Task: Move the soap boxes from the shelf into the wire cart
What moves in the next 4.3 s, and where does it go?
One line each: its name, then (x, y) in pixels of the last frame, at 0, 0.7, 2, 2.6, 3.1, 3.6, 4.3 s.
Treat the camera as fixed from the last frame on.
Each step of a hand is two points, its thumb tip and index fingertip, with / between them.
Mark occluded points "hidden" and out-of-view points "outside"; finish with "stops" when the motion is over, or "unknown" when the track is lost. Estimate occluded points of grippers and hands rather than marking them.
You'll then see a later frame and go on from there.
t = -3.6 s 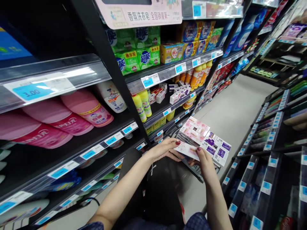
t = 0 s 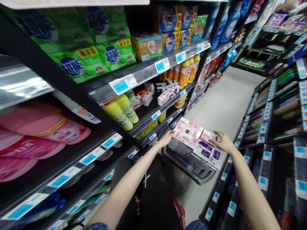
pink LUX soap box: (164, 98) (163, 97) (195, 203) (171, 213) (200, 174) (203, 148) (204, 147)
left hand: (173, 132)/(172, 131) (164, 102)/(164, 100) (175, 205)/(181, 217) (167, 228)/(173, 176) (174, 166)/(177, 161) (176, 134)/(175, 131) (176, 134)/(176, 131)
right hand: (211, 140)/(213, 132) (236, 201)/(239, 191) (201, 212)/(203, 176) outside/(177, 189) (197, 182)/(205, 162) (200, 156)/(205, 142) (201, 154)/(203, 144)

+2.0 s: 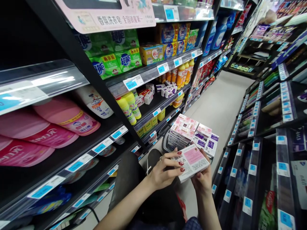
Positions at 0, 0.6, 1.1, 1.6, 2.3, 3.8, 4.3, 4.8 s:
pink LUX soap box: (191, 162) (174, 174) (196, 155) (198, 139) stops
left hand: (177, 171)/(182, 172) (172, 186)/(174, 156) (174, 150)/(177, 148) (175, 128)/(174, 126) (175, 127)/(175, 125) (169, 119)/(167, 116) (152, 101)/(150, 100) (153, 101)/(154, 100)
right hand: (196, 172)/(198, 151) (173, 192)/(178, 160) (194, 164)/(200, 147) (196, 146)/(201, 134) (197, 144)/(199, 136) (224, 149)/(223, 149) unknown

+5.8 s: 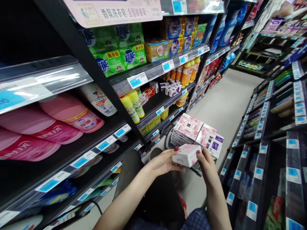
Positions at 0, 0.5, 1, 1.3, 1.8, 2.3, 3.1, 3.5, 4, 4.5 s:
pink LUX soap box: (187, 155) (183, 164) (218, 151) (216, 148) stops
left hand: (178, 148)/(185, 152) (178, 148)/(180, 155) (171, 127)/(171, 125) unknown
right hand: (196, 151)/(195, 153) (186, 177)/(190, 156) (222, 160)/(223, 149) (218, 157)/(220, 146) (216, 156)/(218, 145) (216, 156)/(218, 145) (216, 155)/(220, 143) (217, 155)/(222, 143) (222, 177)/(225, 167) (217, 178)/(218, 169)

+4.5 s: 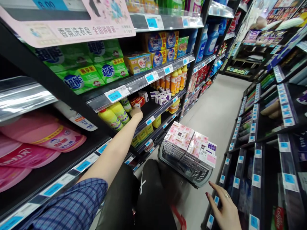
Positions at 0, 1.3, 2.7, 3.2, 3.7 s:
pink LUX soap box: hidden (167, 175) (208, 181) (214, 145) (212, 146)
right hand: (209, 194)/(210, 183) (182, 181)/(174, 180) (215, 192)/(218, 163) (214, 152)/(216, 139) (211, 152)/(211, 139)

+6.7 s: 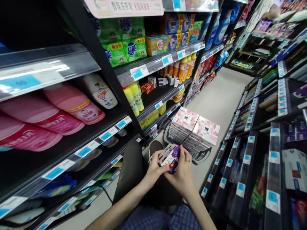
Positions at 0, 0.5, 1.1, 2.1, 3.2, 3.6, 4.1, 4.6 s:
purple LUX soap box: (174, 158) (179, 187) (185, 153) (195, 108) (191, 111) stops
purple LUX soap box: (166, 156) (152, 178) (144, 165) (144, 157) stops
left hand: (170, 166)/(165, 153) (151, 171)/(158, 167) (141, 157)/(150, 156) (143, 151)/(148, 152) stops
right hand: (166, 167)/(180, 145) (192, 196)/(172, 167) (197, 152)/(185, 142) (197, 117)/(195, 102) (193, 117)/(193, 107) (193, 119)/(192, 108) stops

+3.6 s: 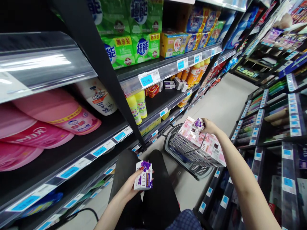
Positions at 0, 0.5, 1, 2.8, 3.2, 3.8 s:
purple LUX soap box: (143, 176) (144, 175) (144, 175) (179, 178) (185, 175) (179, 178)
left hand: (143, 169)/(149, 169) (144, 169)/(149, 168) (144, 169)/(150, 169) (178, 203)/(176, 159) (176, 209)/(176, 155) (181, 200)/(177, 157)
right hand: (201, 132)/(200, 119) (202, 132)/(201, 120) (202, 132)/(200, 120) (178, 199)/(178, 166) (196, 178)/(172, 167) (176, 188)/(188, 160)

